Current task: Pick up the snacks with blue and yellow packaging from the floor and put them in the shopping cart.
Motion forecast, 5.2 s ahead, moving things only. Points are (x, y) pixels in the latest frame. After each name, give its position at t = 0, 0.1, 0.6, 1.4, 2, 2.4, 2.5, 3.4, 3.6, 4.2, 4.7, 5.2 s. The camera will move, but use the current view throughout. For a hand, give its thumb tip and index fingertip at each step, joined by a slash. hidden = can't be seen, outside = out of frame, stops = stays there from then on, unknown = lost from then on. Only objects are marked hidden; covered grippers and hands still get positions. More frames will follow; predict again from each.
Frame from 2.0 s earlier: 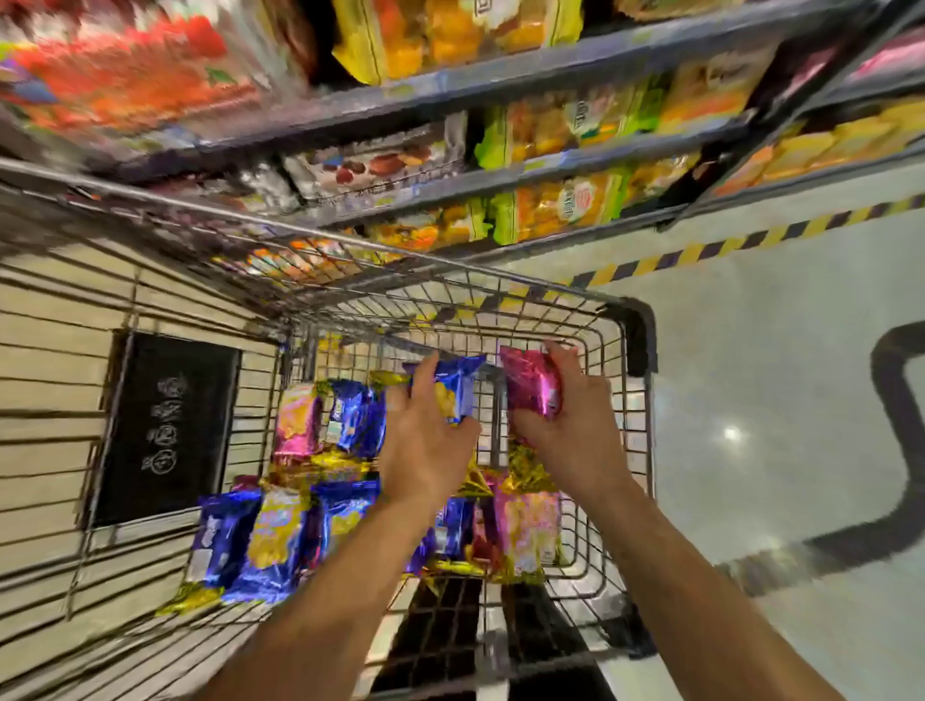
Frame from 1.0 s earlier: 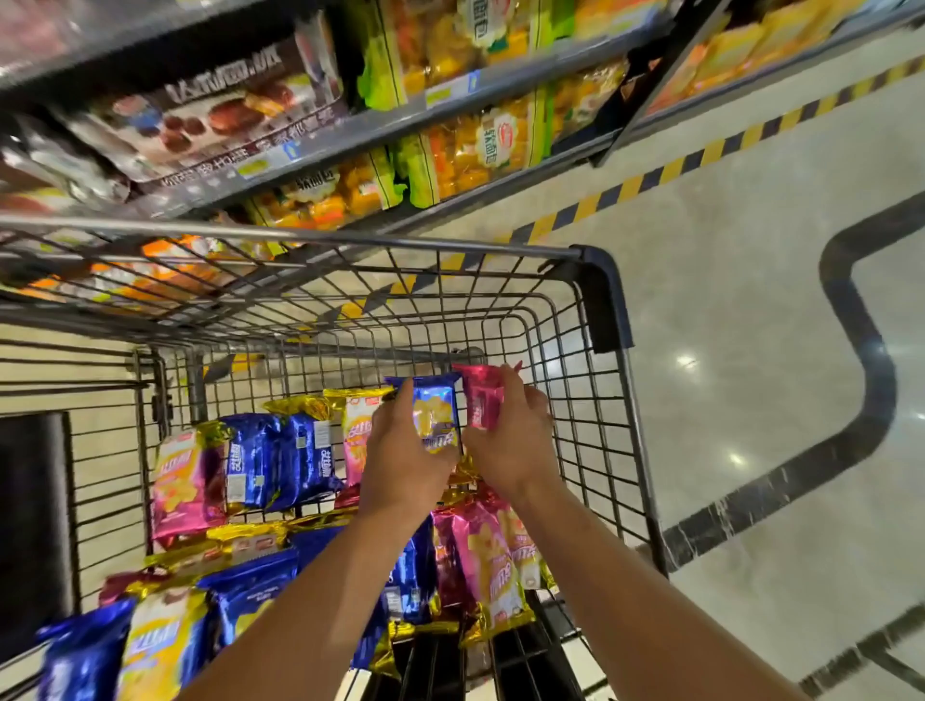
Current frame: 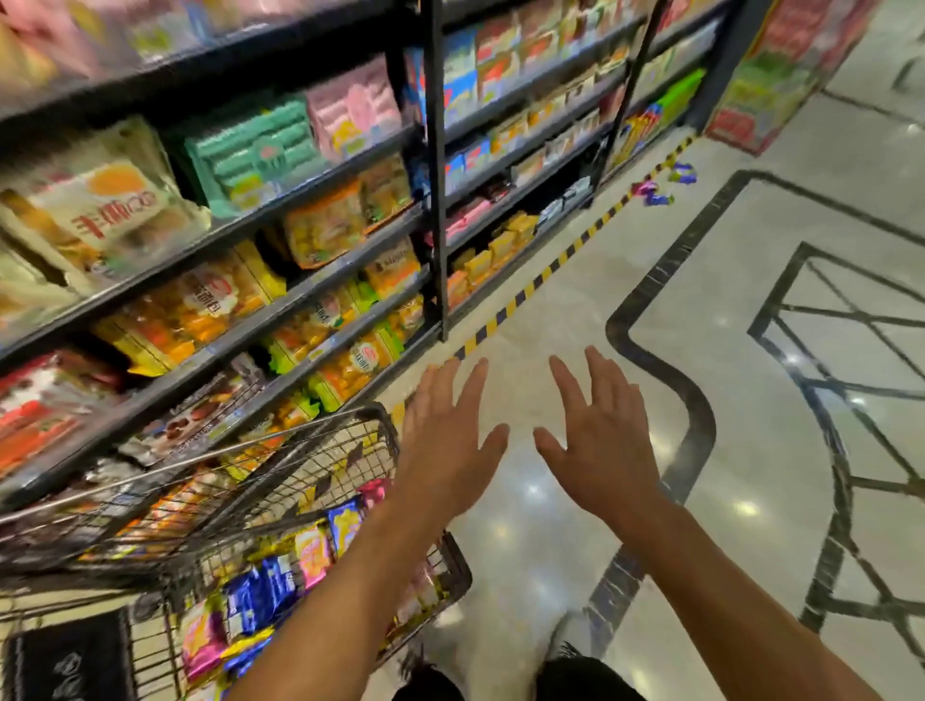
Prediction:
left hand: (512, 416)/(488, 351) (574, 404)/(548, 334) (801, 382)/(779, 304) (852, 287)/(841, 226) (854, 184)/(849, 141) (889, 142)/(884, 105) (902, 132)/(896, 96) (896, 59)/(890, 36) (893, 43)/(887, 22) (875, 19)/(865, 2) (835, 10)/outside (800, 0)/outside
right hand: (544, 421)/(571, 355) (613, 413)/(644, 347) (866, 400)/(917, 338) outside outside outside outside outside outside (913, 19)/outside outside outside

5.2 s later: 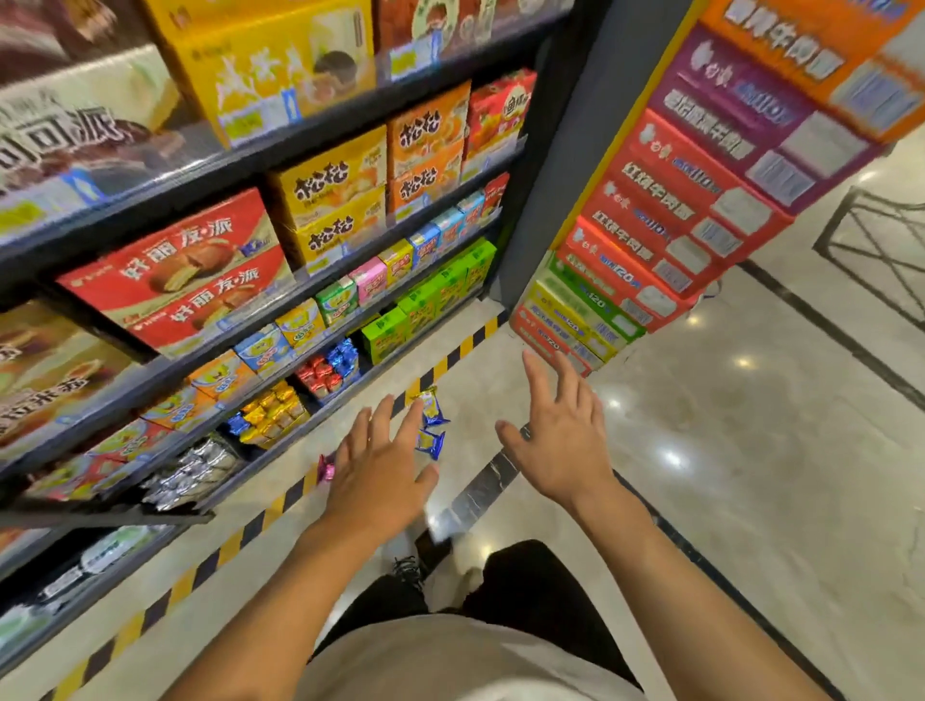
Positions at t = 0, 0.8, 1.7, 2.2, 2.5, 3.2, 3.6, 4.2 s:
blue and yellow snack packet: (429, 444) (429, 444) (419, 439) (412, 441) (406, 440) (395, 386) (388, 477) outside
blue and yellow snack packet: (429, 409) (429, 409) (428, 408) (429, 406) (437, 396) (446, 318) (425, 369) outside
left hand: (433, 452)/(412, 387) (435, 384)/(384, 371) (428, 435)/(399, 437) (420, 441)/(391, 438) (418, 440)/(384, 435) (416, 388)/(350, 382) (406, 475)/(329, 498) outside
right hand: (496, 409)/(529, 343) (447, 334)/(430, 290) (421, 416)/(420, 388) (427, 418)/(421, 391) (439, 407)/(423, 379) (454, 335)/(422, 288) (435, 394)/(381, 346) outside

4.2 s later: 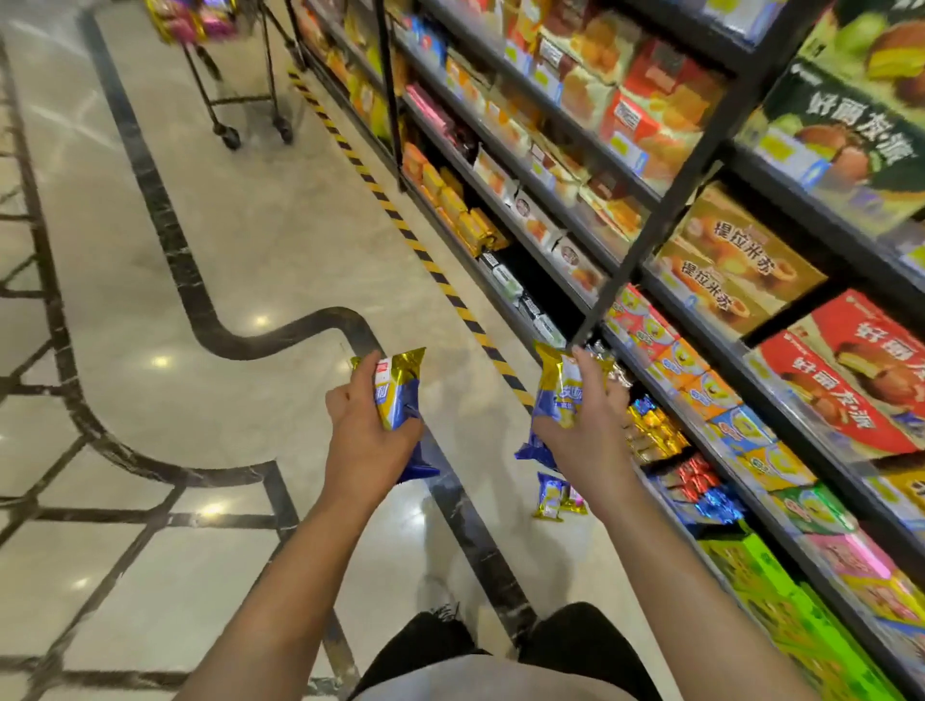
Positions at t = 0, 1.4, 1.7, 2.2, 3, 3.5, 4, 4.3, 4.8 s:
blue and yellow snack packet: (397, 405) (135, 136) (54, 98) (28, 60) outside outside outside outside outside
blue and yellow snack packet: (559, 400) (245, 103) (178, 52) (121, 32) outside outside outside outside outside
left hand: (412, 417)/(372, 349) (147, 138)/(89, 107) (71, 101)/(16, 72) (39, 54)/outside outside outside outside outside outside
right hand: (530, 413)/(567, 342) (227, 103)/(222, 57) (160, 54)/(158, 12) (98, 22)/outside outside outside outside outside outside

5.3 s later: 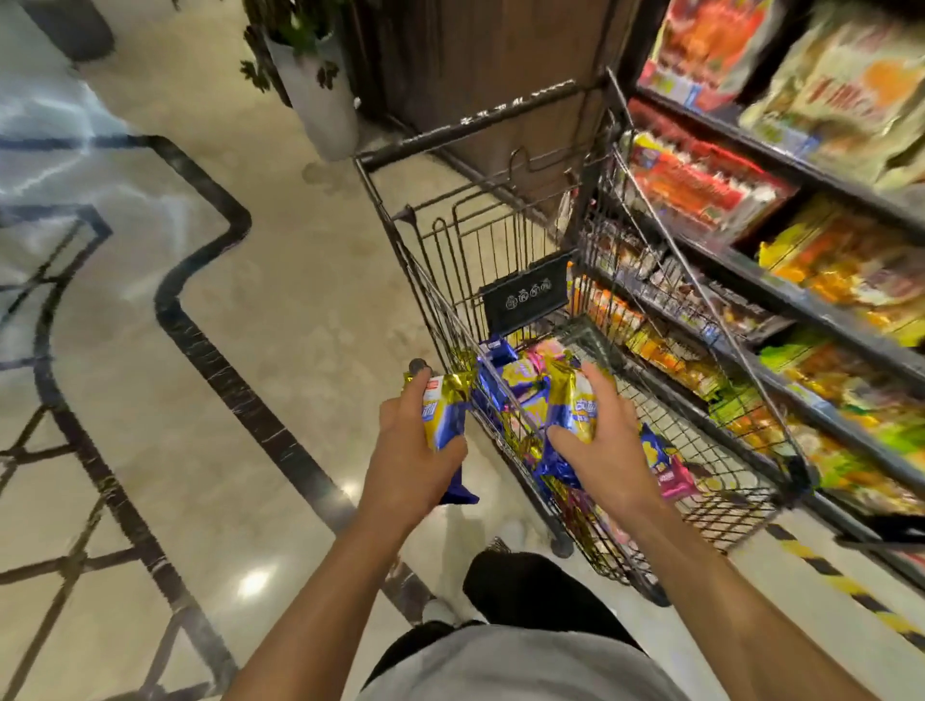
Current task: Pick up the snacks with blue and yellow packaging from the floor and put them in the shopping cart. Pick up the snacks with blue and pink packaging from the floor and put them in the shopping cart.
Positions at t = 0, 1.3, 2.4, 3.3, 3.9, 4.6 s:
blue and yellow snack packet: (445, 426) (598, 326) (606, 400) (606, 400) hidden hidden
blue and yellow snack packet: (571, 412) (647, 386) (623, 427) (623, 427) hidden hidden
left hand: (460, 436)/(427, 367) (596, 343)/(611, 309) (624, 371)/(642, 337) outside outside unknown
right hand: (549, 426)/(580, 360) (629, 378)/(678, 375) (675, 406)/(728, 447) outside outside unknown

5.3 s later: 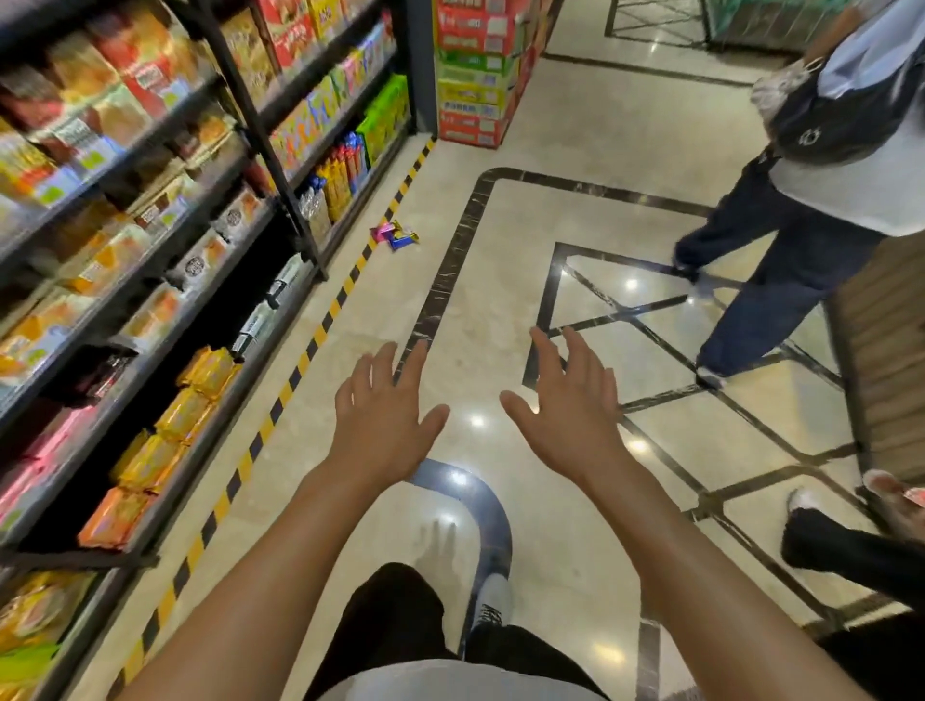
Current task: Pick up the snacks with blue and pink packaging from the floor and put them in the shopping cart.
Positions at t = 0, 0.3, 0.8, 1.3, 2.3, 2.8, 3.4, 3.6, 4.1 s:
left hand: (443, 388)/(415, 325) (440, 285)/(413, 237) (432, 157)/(411, 125) (444, 83)/(422, 57) (365, 31)/(339, 22) (366, 42)/(340, 43) (391, 176)/(375, 186) (399, 212)/(385, 224) (400, 232)/(387, 246)
right hand: (507, 378)/(540, 318) (491, 274)/(512, 227) (478, 151)/(493, 116) (483, 65)/(489, 38) outside (363, 22)/(341, 14) (387, 165)/(367, 164) (390, 204)/(370, 203) (392, 238)/(371, 235)

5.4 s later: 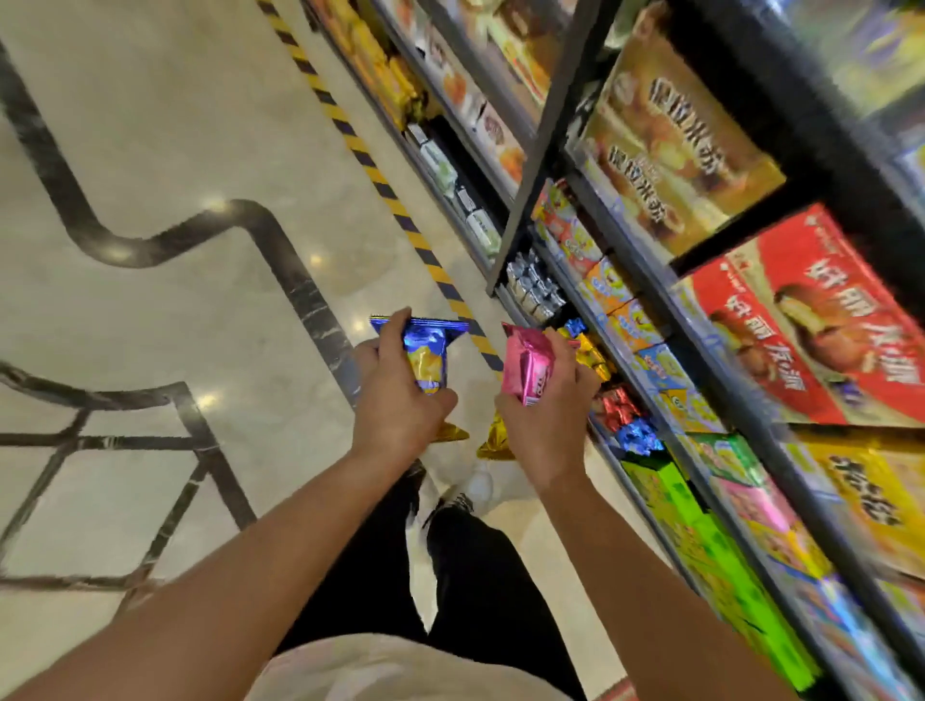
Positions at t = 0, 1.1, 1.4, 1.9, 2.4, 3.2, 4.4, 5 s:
blue snack packet with gold end: (426, 367) outside outside outside outside outside outside outside
pink snack packet with gold end: (526, 379) outside outside outside outside outside outside outside
left hand: (443, 391)/(403, 305) outside outside outside outside outside outside outside
right hand: (499, 395)/(543, 329) outside outside outside outside outside outside outside

